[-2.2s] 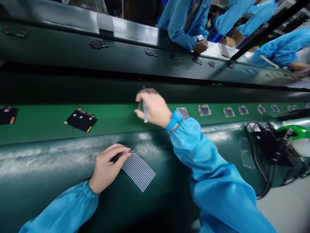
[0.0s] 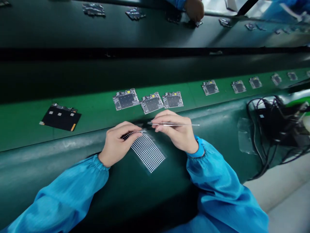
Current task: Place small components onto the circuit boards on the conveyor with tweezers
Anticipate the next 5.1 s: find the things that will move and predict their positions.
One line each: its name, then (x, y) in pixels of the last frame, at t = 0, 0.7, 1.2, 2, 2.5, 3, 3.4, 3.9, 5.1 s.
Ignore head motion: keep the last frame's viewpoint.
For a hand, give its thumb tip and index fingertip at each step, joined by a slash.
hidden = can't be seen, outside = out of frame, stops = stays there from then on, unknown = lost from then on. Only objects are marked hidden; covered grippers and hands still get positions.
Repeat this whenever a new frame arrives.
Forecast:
metal tweezers: (173, 124) (164, 123) (165, 123) (164, 124) (212, 97) (204, 88) (202, 88) (211, 90) (168, 125)
clear sheet of small white dots: (146, 151) (147, 151) (147, 151) (148, 151) (147, 154) (154, 154) (151, 155) stops
left hand: (141, 132)/(141, 131) (141, 133)/(142, 133) (141, 133)/(142, 133) (141, 133)/(142, 134) (137, 137)/(138, 136) (146, 135)/(148, 134) (142, 135)/(144, 134) (142, 134)/(143, 135) (146, 134)/(146, 134)
right hand: (155, 128)/(153, 123) (148, 131)/(151, 131) (149, 130)/(151, 130) (148, 132)/(152, 129) (195, 97)/(196, 99) (188, 89)/(196, 89) (188, 90)/(196, 90) (189, 92)/(196, 93) (152, 134)/(157, 131)

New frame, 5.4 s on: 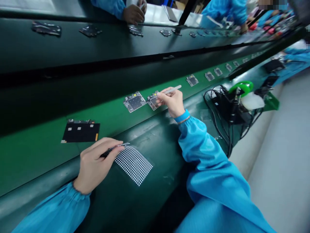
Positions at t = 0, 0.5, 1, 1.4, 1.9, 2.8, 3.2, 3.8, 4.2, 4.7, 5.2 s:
metal tweezers: (169, 91) (166, 90) (169, 90) (172, 90) (175, 91) (182, 89) (172, 98) (175, 102) (143, 133) (140, 131) (141, 131)
circuit board: (155, 101) (155, 101) (155, 101) (155, 101) (155, 101) (155, 101) (173, 92) (177, 91) stops
right hand: (154, 93)/(160, 95) (156, 92)/(162, 92) (158, 93)/(165, 92) (161, 92)/(167, 91) (164, 92)/(169, 92) (173, 87)/(176, 89) (172, 96)/(168, 95) (164, 100)/(153, 101) (128, 143)/(129, 137) (124, 143)/(128, 138) (124, 143)/(128, 139)

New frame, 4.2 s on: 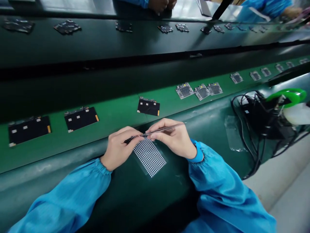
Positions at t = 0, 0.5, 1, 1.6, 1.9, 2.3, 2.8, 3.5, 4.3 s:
metal tweezers: (165, 129) (162, 126) (162, 127) (209, 86) (208, 84) (209, 83) (211, 83) (187, 101) outside
clear sheet of small white dots: (148, 156) (149, 156) (149, 156) (149, 157) (149, 158) (149, 158) (149, 158) (149, 158) outside
circuit board with black back: (149, 107) (149, 107) (149, 107) (149, 107) (149, 107) (149, 107) (149, 107) (180, 99) outside
left hand: (142, 136)/(143, 137) (142, 137)/(142, 137) (142, 137)/(142, 137) (139, 139)/(140, 138) (138, 139)/(138, 138) (138, 140)/(139, 139) (138, 141)/(139, 139) (140, 138)/(141, 138) (6, 228)/(14, 223)
right hand: (150, 135)/(151, 130) (145, 135)/(148, 131) (145, 135)/(148, 132) (196, 85)/(200, 87) (195, 83)/(201, 83) (195, 82)/(202, 83) (199, 84)/(204, 82) (181, 98)/(183, 92) outside

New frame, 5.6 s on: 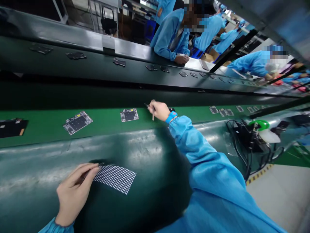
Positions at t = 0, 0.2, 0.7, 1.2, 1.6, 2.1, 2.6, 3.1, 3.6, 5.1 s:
metal tweezers: (153, 113) (165, 108) (184, 113) (161, 125) (195, 124) (189, 136) (189, 131) (190, 127) (189, 128) (198, 121)
clear sheet of small white dots: (114, 177) (119, 175) (148, 161) (163, 154) (175, 146) (179, 144) stops
circuit board with black back: (172, 111) (177, 110) (186, 109) (205, 113) stops
circuit board with black back: (149, 107) (156, 111) (161, 120) (161, 121) (196, 115) stops
left hand: (96, 167)/(96, 166) (100, 165)/(99, 164) (136, 149)/(135, 148) (155, 140)/(154, 140) (169, 133)/(169, 133) (174, 134)/(173, 133) (173, 133)/(174, 133) (172, 133)/(173, 133) stops
right hand: (150, 108)/(153, 108) (161, 103)/(165, 106) (183, 109)/(183, 109) (157, 123)/(162, 122) (189, 122)/(186, 122) (178, 134)/(179, 133) (183, 131)/(180, 123) (183, 129)/(184, 129) (181, 130)/(183, 133) (191, 120)/(190, 122)

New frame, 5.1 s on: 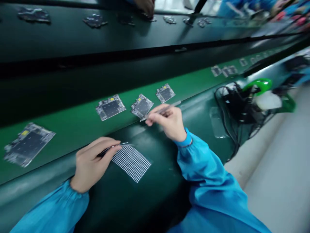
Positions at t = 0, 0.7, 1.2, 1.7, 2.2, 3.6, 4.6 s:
metal tweezers: (161, 111) (175, 85) (176, 86) (142, 128) (141, 129) (171, 91) (179, 93)
right hand: (148, 113)/(150, 114) (162, 87)/(168, 88) (165, 87)/(171, 88) (126, 139)/(133, 132) (125, 141)/(132, 134) (161, 90)/(167, 93) (167, 94)/(173, 94)

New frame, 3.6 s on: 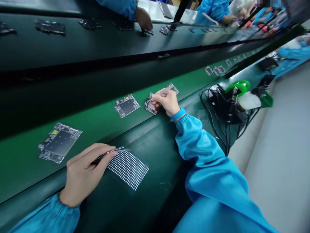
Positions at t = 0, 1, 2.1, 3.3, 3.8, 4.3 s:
metal tweezers: (159, 94) (166, 95) (138, 118) (158, 87) (178, 96) (173, 101)
circuit board with black back: (152, 104) (152, 104) (152, 104) (152, 104) (178, 92) (180, 89)
right hand: (150, 94)/(156, 96) (156, 97)/(162, 96) (124, 122)/(130, 120) (146, 88)/(151, 89) (176, 91)/(173, 92) (174, 99)/(171, 98)

